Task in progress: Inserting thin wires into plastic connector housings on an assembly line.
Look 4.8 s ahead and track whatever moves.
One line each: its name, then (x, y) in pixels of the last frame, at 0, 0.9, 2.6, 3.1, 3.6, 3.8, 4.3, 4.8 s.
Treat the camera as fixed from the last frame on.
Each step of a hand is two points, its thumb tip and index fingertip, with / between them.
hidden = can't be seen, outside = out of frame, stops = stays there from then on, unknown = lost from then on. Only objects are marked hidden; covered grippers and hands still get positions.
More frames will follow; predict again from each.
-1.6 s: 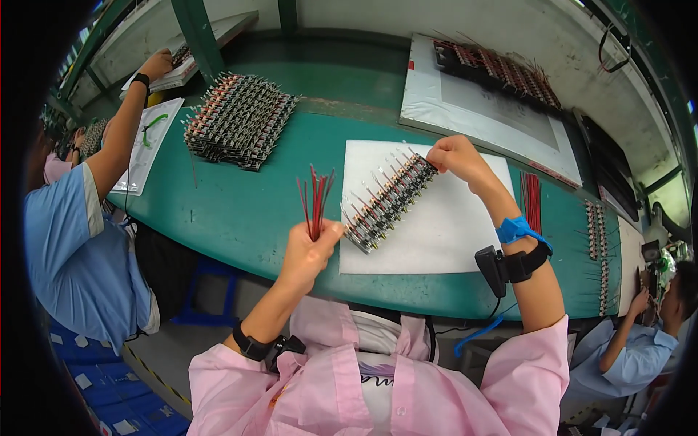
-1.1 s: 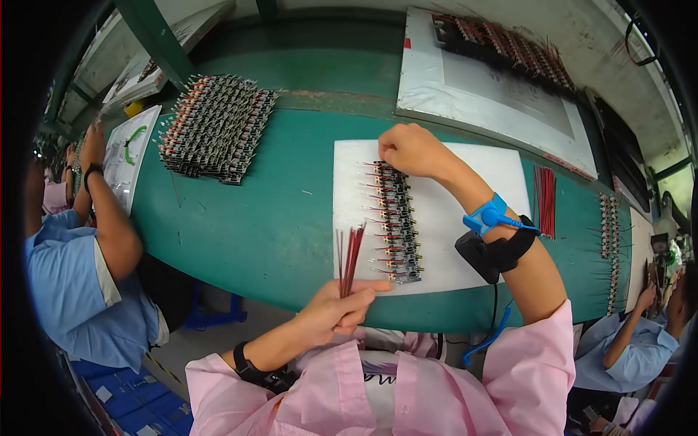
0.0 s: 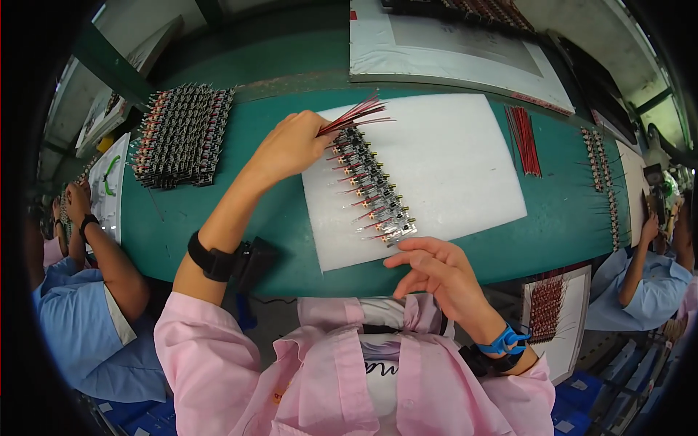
bundle of red and black wires: (347, 118) (310, 104) (296, 118) (368, 122) (341, 113) (339, 121) (386, 152) (402, 183)
thin red and black wire: hidden hidden hidden hidden (426, 148) (431, 144) (441, 137) (444, 130)
left hand: (336, 133)/(321, 137) (318, 138)/(325, 161) (304, 148)/(310, 171) (376, 135)/(411, 146) (354, 133)/(372, 155) (376, 149)/(375, 159) (396, 175)/(390, 184) (395, 203)/(394, 194)
right hand: (416, 255)/(400, 247) (456, 186)/(447, 187) (444, 195)/(446, 196) (394, 182)/(396, 183) (426, 184)/(426, 199) (388, 195)/(390, 206) (410, 185)/(407, 189) (412, 192)/(409, 187)

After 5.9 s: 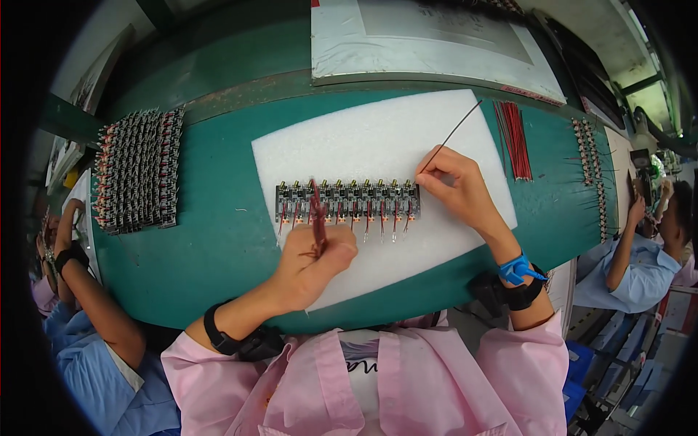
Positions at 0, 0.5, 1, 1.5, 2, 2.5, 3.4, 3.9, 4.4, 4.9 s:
bundle of red and black wires: (317, 218) (274, 203) (265, 196) (297, 239) (327, 276) (360, 271) (370, 270) (321, 127) (372, 110) (392, 121)
thin red and black wire: (449, 136) (450, 142) (450, 144) (440, 142) (435, 138) (437, 152) (441, 204) (438, 242) stops
thin red and black wire: hidden hidden hidden hidden hidden hidden hidden hidden (393, 136) (459, 93)
left hand: (354, 247)/(336, 268) (316, 212)/(300, 247) (307, 208)/(291, 243) unknown
right hand: (423, 180)/(425, 178) (422, 180)/(423, 178) (423, 181)/(423, 177) (421, 181)/(422, 178) (420, 181)/(422, 177) (422, 182)/(424, 178) (427, 189)/(424, 181) (433, 178)/(430, 170) (404, 155)/(402, 171) (428, 136)/(416, 144)

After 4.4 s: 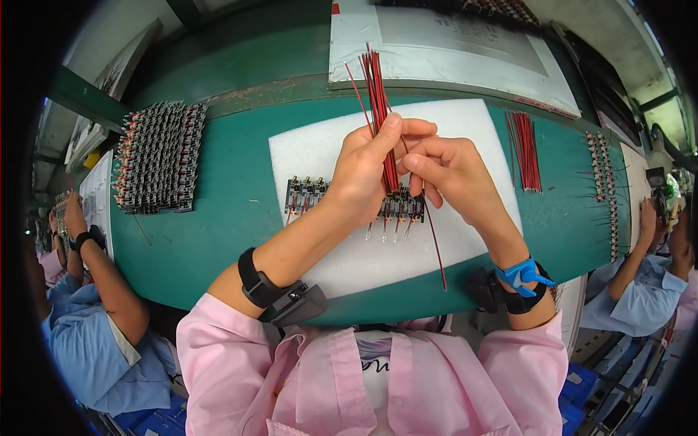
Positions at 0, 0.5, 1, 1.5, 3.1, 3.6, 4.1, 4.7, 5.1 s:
bundle of red and black wires: (381, 114) (400, 125) (413, 138) (390, 143) (374, 143) hidden hidden hidden hidden
thin red and black wire: (401, 140) (465, 101) (456, 99) (447, 130) (438, 146) (441, 158) (445, 163) (440, 150) (435, 145)
left hand: (399, 112)/(431, 133) (411, 152)/(409, 165) (406, 163)/(398, 169) (394, 170)/(373, 179) (378, 164)/(356, 179) unknown
right hand: (410, 159)/(408, 174) (433, 141)/(423, 148) (417, 153)/(418, 157) (422, 180)/(424, 178) stops

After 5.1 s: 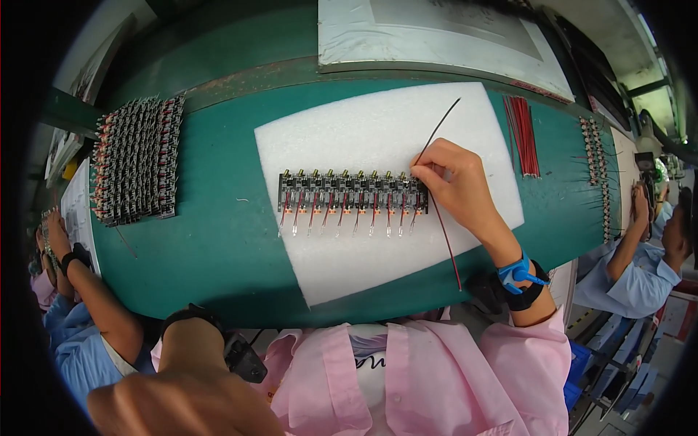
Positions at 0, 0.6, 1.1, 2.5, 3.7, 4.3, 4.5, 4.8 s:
thin red and black wire: (435, 130) (426, 129) (418, 138) hidden (418, 133) (425, 169) stops

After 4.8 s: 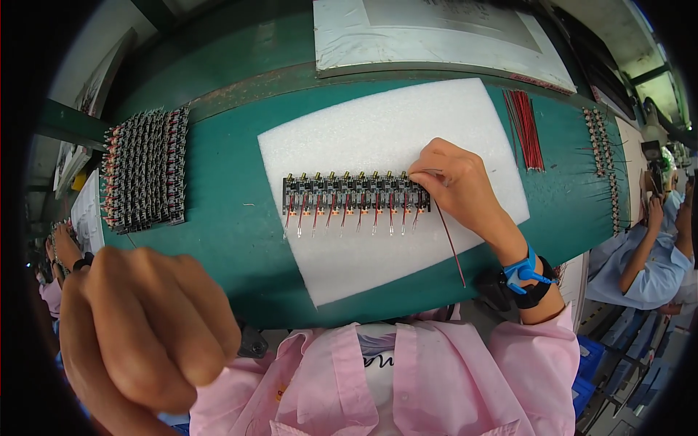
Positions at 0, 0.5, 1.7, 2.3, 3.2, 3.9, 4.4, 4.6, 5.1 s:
bundle of red and black wires: hidden (338, 104) (319, 73) (346, 84) (385, 115) (408, 136) (419, 154) (420, 156) (412, 142)
thin red and black wire: (429, 171) (429, 245) stops
thin red and black wire: hidden hidden (469, 60) (468, 70) (467, 85) (454, 83) (448, 95) stops
left hand: outside/(167, 431) (356, 92)/(387, 115) (352, 85)/(380, 96) (390, 133)/(385, 143) (406, 151)/(403, 161) (400, 161)/(398, 163) (396, 168)/(400, 163) (394, 169)/(400, 165) (398, 167)/(396, 167)
right hand: (422, 176)/(420, 172) (428, 159)/(426, 155) (416, 122)/(412, 132) (412, 124)/(411, 129) (419, 139)/(417, 146) (417, 149)/(413, 150) (420, 160)/(419, 158) (419, 158)/(421, 160) (416, 159)/(412, 152)

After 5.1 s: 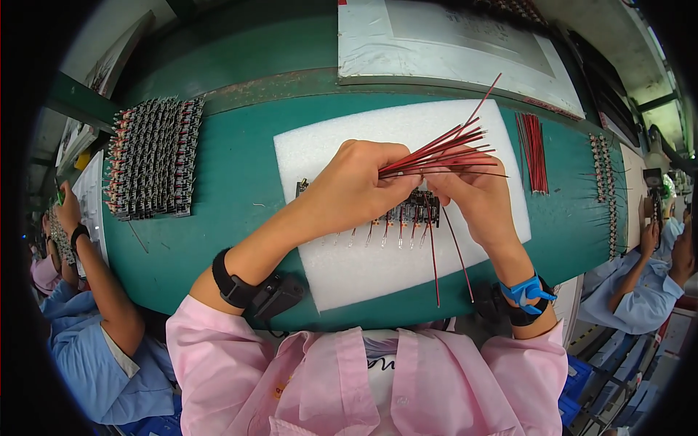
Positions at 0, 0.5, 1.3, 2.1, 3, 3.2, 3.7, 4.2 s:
bundle of red and black wires: (428, 157) (416, 133) (414, 128) (397, 93) (370, 98) (369, 101) (394, 110) (394, 116)
thin red and black wire: (470, 118) (444, 122) (426, 125) (432, 149) (398, 241) stops
thin red and black wire: hidden hidden hidden hidden (392, 110) (389, 116) (449, 79) (453, 90)
left hand: (412, 180)/(410, 180) (406, 163)/(391, 167) (409, 156)/(396, 162) (399, 125)/(394, 140) (389, 91)/(427, 111) (388, 91)/(424, 108) (399, 135)/(398, 150) (397, 146)/(390, 155)
right hand: (430, 173)/(427, 166) (424, 178)/(429, 174) (417, 184)/(427, 184) (418, 189)/(422, 184) (398, 141)/(398, 155) (396, 144)/(399, 156) (422, 123)/(414, 139) (408, 135)/(406, 140)

